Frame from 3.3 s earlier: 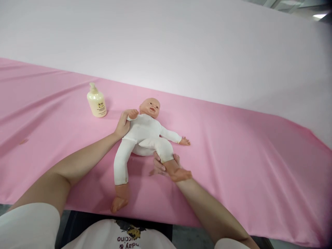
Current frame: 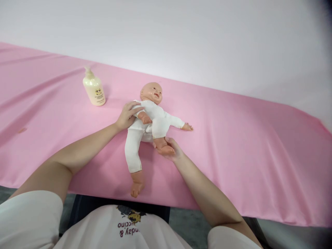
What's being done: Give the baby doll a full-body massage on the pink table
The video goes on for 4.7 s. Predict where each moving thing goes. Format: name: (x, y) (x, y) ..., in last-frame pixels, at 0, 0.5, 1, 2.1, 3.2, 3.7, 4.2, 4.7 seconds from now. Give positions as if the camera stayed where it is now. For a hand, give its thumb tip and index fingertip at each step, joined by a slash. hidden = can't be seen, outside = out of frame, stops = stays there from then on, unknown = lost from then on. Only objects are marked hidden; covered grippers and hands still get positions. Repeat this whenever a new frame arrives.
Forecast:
left hand: (137, 113)/(143, 109) (128, 103)/(125, 98) (122, 100)/(120, 96) (135, 109)/(138, 102) (134, 109)/(136, 101) (137, 114)/(143, 110) (127, 103)/(122, 95) (125, 100)/(120, 95)
right hand: (162, 137)/(155, 140) (165, 167)/(146, 159) (178, 185)/(148, 170) (164, 148)/(151, 142) unknown

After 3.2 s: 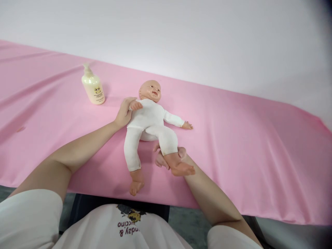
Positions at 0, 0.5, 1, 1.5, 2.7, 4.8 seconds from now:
left hand: (133, 108)/(135, 99) (137, 113)/(143, 109) (127, 101)/(122, 93) (124, 99)/(119, 94) (134, 113)/(142, 108) (132, 104)/(128, 96)

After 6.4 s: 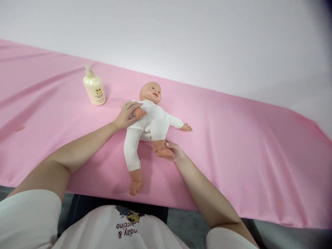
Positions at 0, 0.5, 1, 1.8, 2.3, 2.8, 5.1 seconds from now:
left hand: (140, 118)/(141, 105) (117, 95)/(113, 86) (128, 102)/(122, 90) (139, 116)/(141, 108) unknown

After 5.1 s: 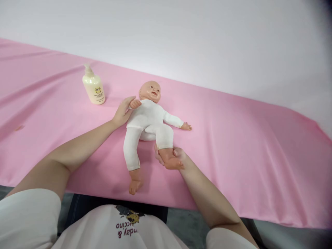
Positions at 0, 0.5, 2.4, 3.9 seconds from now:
left hand: (133, 109)/(135, 97) (137, 115)/(144, 111) stops
right hand: (164, 140)/(157, 149) (162, 139)/(153, 141) (159, 139)/(154, 145) (156, 144)/(151, 148)

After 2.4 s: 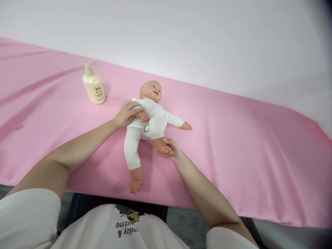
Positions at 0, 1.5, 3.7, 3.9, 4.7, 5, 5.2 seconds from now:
left hand: (137, 114)/(144, 110) (137, 113)/(144, 109) (127, 100)/(119, 88) (122, 97)/(109, 83) (120, 94)/(110, 85) (112, 90)/(109, 90) (112, 89)/(109, 93)
right hand: (159, 139)/(154, 144) (156, 144)/(151, 147) (165, 155)/(153, 154) (164, 172)/(153, 169) (163, 173)/(157, 172) (159, 169)/(160, 176) (163, 162)/(165, 169)

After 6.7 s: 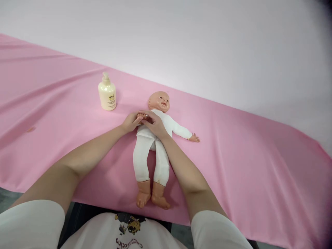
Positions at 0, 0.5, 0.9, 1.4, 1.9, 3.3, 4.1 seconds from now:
left hand: (143, 116)/(142, 120) (147, 122)/(147, 116) (148, 120)/(146, 118) (144, 116)/(143, 119) (143, 115)/(147, 113) (124, 100)/(128, 102) (133, 104)/(134, 107)
right hand: (141, 118)/(138, 113) (144, 117)/(138, 114) (146, 115)/(137, 114) (144, 116)/(137, 113) (144, 117)/(139, 114) (161, 128)/(157, 123) (189, 129)/(200, 126)

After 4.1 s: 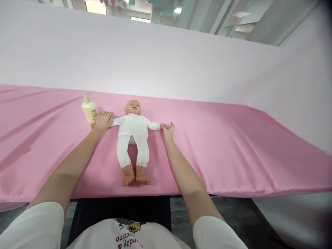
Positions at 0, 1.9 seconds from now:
right hand: (162, 124)/(171, 120) (158, 121)/(159, 122)

